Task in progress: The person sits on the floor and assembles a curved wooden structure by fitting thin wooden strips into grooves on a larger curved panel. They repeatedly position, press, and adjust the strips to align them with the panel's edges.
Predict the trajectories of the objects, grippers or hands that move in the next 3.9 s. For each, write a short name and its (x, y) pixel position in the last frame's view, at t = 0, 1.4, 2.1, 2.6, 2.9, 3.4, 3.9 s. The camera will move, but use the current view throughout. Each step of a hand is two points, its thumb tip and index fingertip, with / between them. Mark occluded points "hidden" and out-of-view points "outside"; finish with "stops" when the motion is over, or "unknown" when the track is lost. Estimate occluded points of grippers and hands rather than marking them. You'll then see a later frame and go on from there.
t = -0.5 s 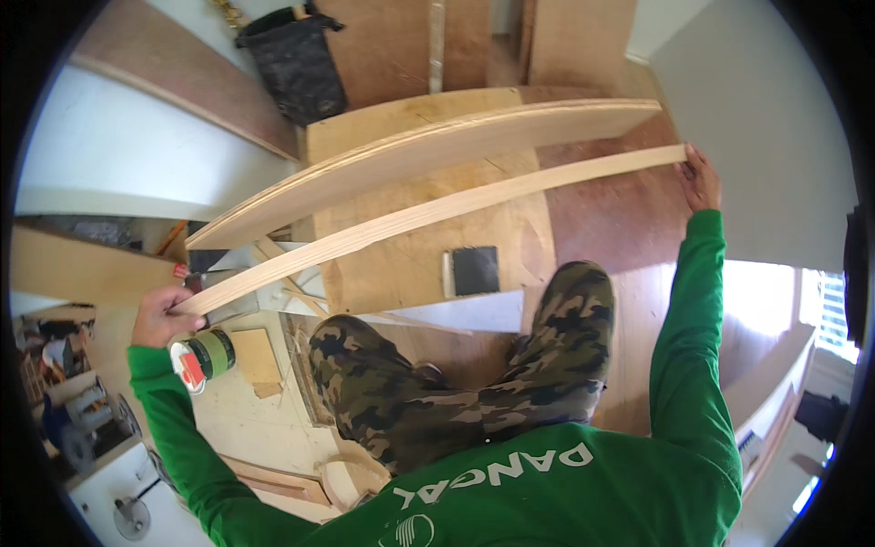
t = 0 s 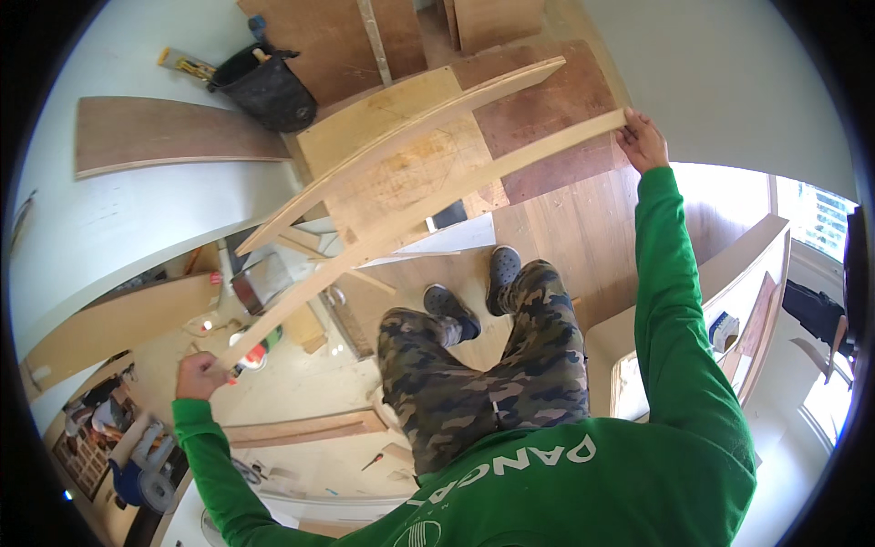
long thin wooden edging strip: (403, 222) (352, 213) (354, 202) (318, 176) (303, 205) (360, 118) (407, 98)
left hand: (224, 378)/(216, 369) (147, 374)/(146, 378) (131, 397)/(132, 402) (118, 351)/(122, 373) (138, 304)/(139, 327) (127, 309)/(123, 330) (174, 278)/(169, 293)
right hand: (627, 110)/(626, 111) (652, 132)/(654, 140) (595, 90)/(591, 93) (577, 91)/(574, 93) (616, 144)/(613, 145) (569, 58)/(570, 63) (546, 45)/(548, 48)

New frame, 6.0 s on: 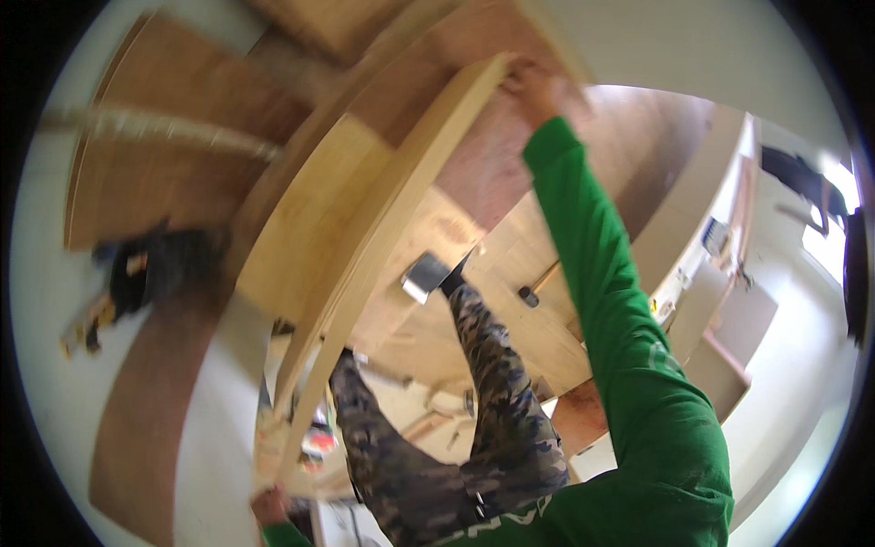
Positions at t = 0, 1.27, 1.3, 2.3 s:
long thin wooden edging strip: (366, 267) (370, 240) (371, 238) (370, 230)
left hand: (276, 484)/(277, 496) (272, 462)/(273, 465) stops

